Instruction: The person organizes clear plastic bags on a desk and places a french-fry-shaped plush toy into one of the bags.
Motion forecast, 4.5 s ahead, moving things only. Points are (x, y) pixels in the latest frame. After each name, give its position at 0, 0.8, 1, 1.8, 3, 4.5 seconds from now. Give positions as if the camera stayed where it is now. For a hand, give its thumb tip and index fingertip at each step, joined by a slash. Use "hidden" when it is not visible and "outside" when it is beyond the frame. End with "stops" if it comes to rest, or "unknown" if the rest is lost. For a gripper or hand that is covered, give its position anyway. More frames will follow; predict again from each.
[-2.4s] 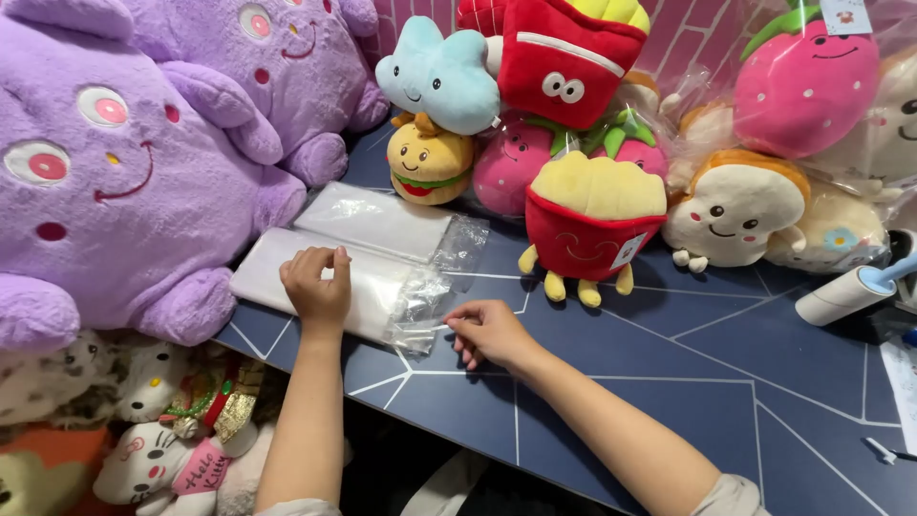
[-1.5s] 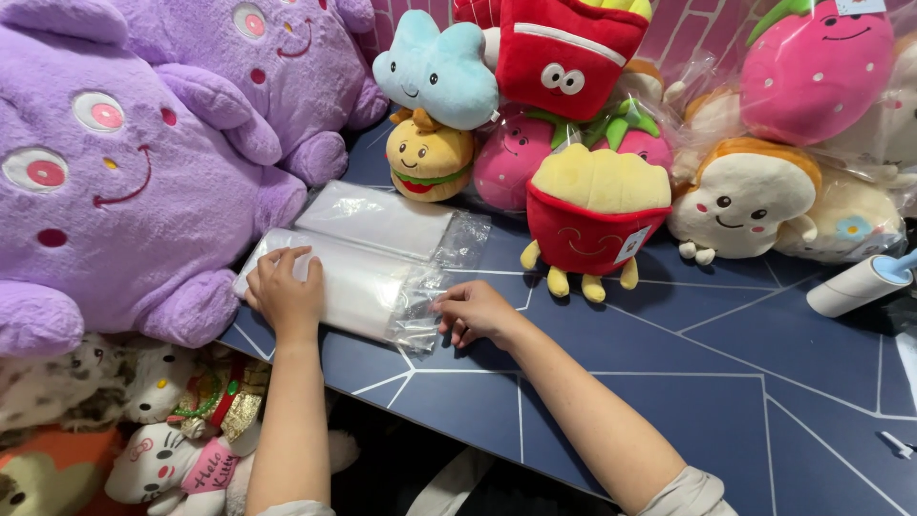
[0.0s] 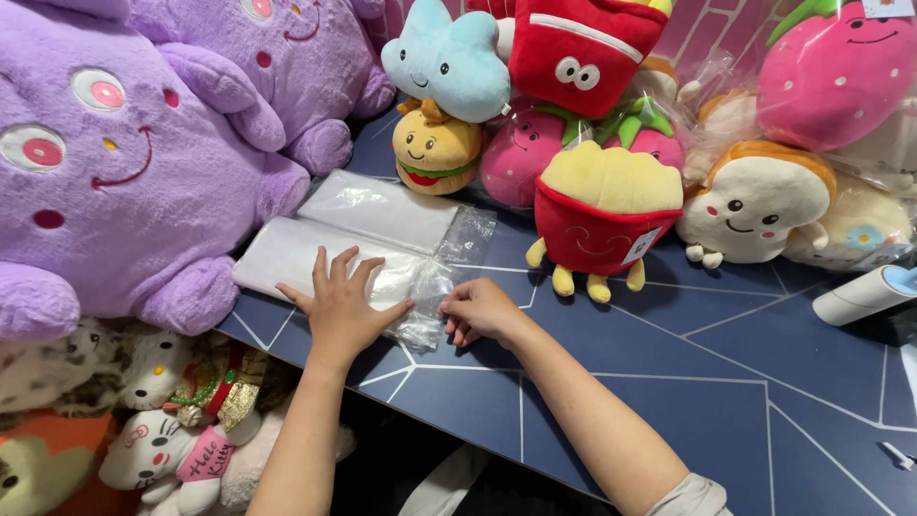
left hand: (409, 298)/(383, 266) (402, 300)/(391, 258) (396, 299)/(389, 259) (369, 277)/(358, 269) (401, 296)/(388, 277) (397, 300)/(389, 271)
right hand: (441, 308)/(439, 314) (441, 309)/(438, 315) (444, 310)/(440, 318) (426, 293)/(428, 294) (411, 283)/(411, 280) (429, 292)/(427, 292)

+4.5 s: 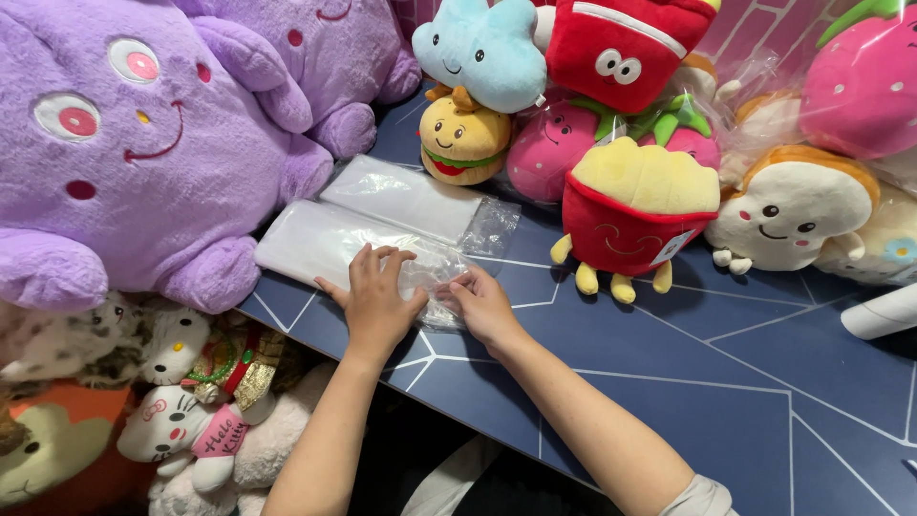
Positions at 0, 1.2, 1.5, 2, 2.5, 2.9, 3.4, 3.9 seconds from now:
clear plastic bag: hidden hidden hidden (378, 266) (389, 273) (416, 284) (441, 293) (450, 294)
left hand: (419, 290)/(412, 261) (297, 239)/(285, 226) (296, 238)/(286, 230) (292, 237)/(284, 229) (296, 241)/(286, 229) stops
right hand: (450, 283)/(448, 283) (443, 276)/(441, 277) (438, 276)/(438, 278) (442, 274)/(443, 275) (454, 282)/(456, 290) (486, 292)/(490, 300) (512, 284)/(502, 299) (523, 279)/(516, 295)

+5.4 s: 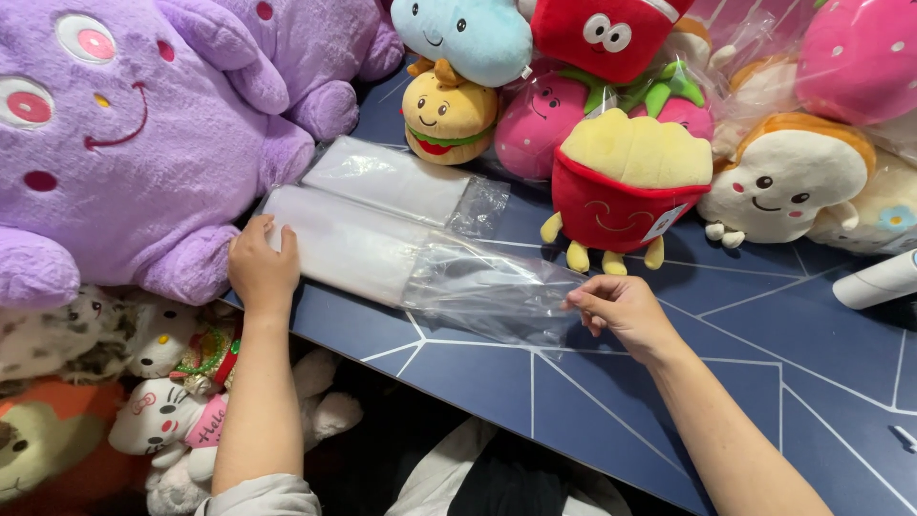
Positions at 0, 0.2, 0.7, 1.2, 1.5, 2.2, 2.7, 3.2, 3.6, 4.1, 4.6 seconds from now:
clear plastic bag: (484, 288) (483, 288) (481, 288) (481, 287) (482, 287) (479, 287) (489, 293) (487, 291) (519, 304) (625, 342) (639, 353)
left hand: (285, 230)/(272, 220) (285, 230)/(273, 220) (285, 230)/(273, 221) (286, 231)/(274, 220) (284, 230)/(273, 220) (294, 228)/(286, 216) (478, 285)/(477, 270) (422, 246)/(418, 233) (424, 251)/(417, 234) (474, 276)/(472, 254) (560, 339)/(557, 286)
right hand: (568, 294)/(568, 299) (586, 284)/(567, 292) (560, 297)/(537, 284) (554, 297)/(531, 277) (572, 294)/(543, 277) (549, 299)/(527, 274) (554, 295)/(530, 289) (555, 292)/(533, 283) (605, 311)/(581, 303) (716, 360)/(686, 352) (724, 373)/(701, 354)

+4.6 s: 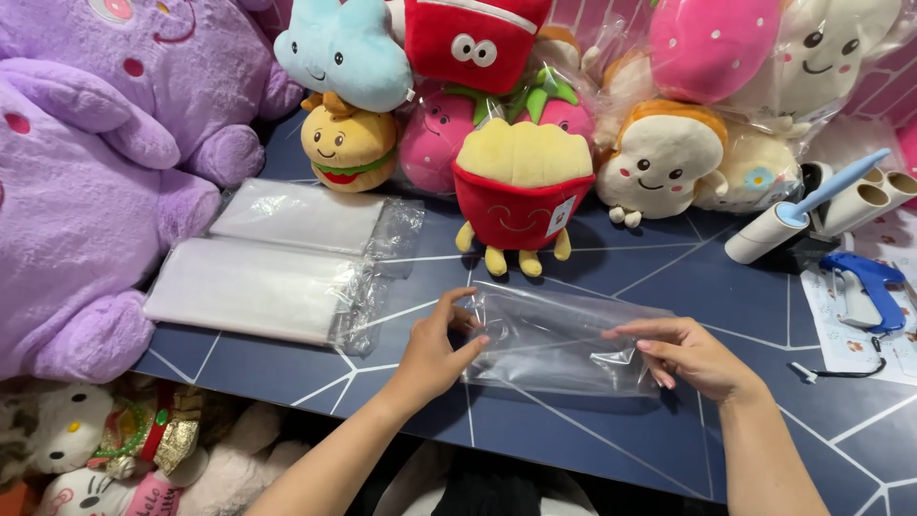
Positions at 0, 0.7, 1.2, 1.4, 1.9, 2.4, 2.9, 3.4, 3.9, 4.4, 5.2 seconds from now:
clear plastic bag: (562, 341) (554, 337) (537, 330) (531, 350) (547, 351) (550, 355) (568, 338) (560, 351) (548, 360) (559, 373) (559, 380)
left hand: (484, 343)/(474, 292) (470, 330)/(463, 303) (450, 322)/(444, 289) (462, 325)/(449, 284) (468, 356)/(488, 307) (484, 358)/(482, 294) (471, 347)/(458, 285) (457, 357)/(461, 312) (488, 399)/(488, 365) (495, 411)/(478, 352) (433, 337)/(431, 343)
right hand: (642, 345)/(620, 331) (646, 316)/(628, 305) (632, 323)/(623, 326) (619, 328)/(612, 340) (655, 311)/(618, 282) (627, 315)/(617, 286) (686, 316)/(682, 320) (705, 323)/(718, 330) (710, 297)/(711, 304) (696, 294)/(701, 272) (687, 320)/(703, 285)

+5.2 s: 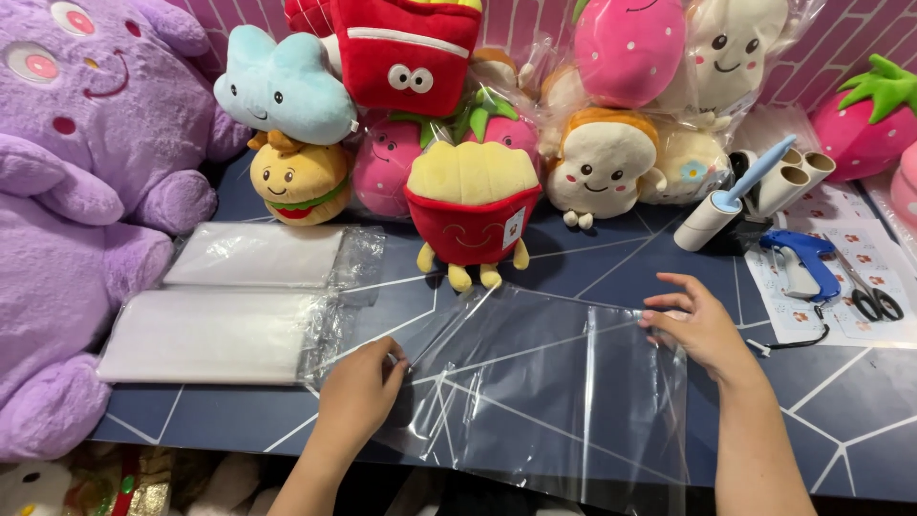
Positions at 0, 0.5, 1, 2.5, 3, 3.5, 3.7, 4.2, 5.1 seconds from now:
clear plastic bag: (530, 388) (513, 401) (539, 375) (512, 372) (511, 374) (466, 373) (457, 373) (467, 371) (456, 358)
left hand: (401, 363)/(400, 369) (367, 361)/(373, 365) (388, 356)/(391, 380) (391, 351)/(394, 326) (424, 368)/(401, 326) (401, 349)/(400, 326) (411, 353)/(401, 328) (413, 361)/(403, 329) (411, 356)/(416, 344)
right hand: (643, 315)/(655, 279) (660, 402)/(687, 341) (689, 291)/(709, 265) (571, 298)/(568, 284) (582, 327)/(599, 340) (444, 320)/(455, 285) (401, 329)/(420, 282) (501, 321)/(511, 306) (499, 352)/(492, 332)

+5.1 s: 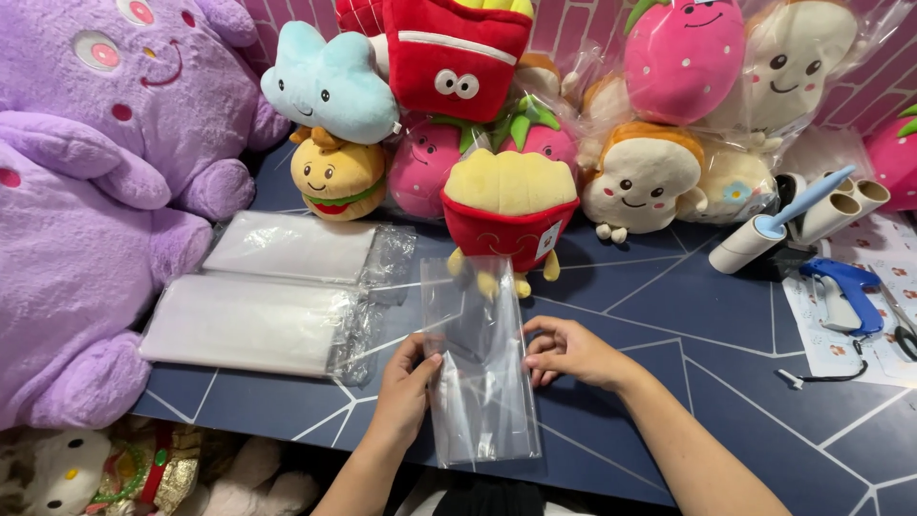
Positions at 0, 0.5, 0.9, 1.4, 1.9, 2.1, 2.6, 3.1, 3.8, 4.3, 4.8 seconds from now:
clear plastic bag: (480, 363) (466, 351) (282, 236) (296, 247) stops
left hand: (438, 359)/(444, 348) (438, 361)/(451, 347) (266, 255)/(261, 255) (262, 243)/(220, 238) (193, 307)/(185, 293) (195, 309)/(188, 293) (197, 310)/(191, 296) (194, 311)/(192, 296) (193, 309)/(190, 298) (201, 311)/(191, 300) (200, 313)/(192, 303)
right hand: (526, 362)/(518, 341) (529, 347)/(520, 338) (531, 337)/(520, 330) (530, 336)/(520, 330) (462, 357)/(460, 359) (398, 331)/(392, 331) (342, 321)/(345, 325) (344, 322)/(347, 329) (343, 320)/(343, 332) (342, 322)/(343, 326) (341, 322)/(348, 317)

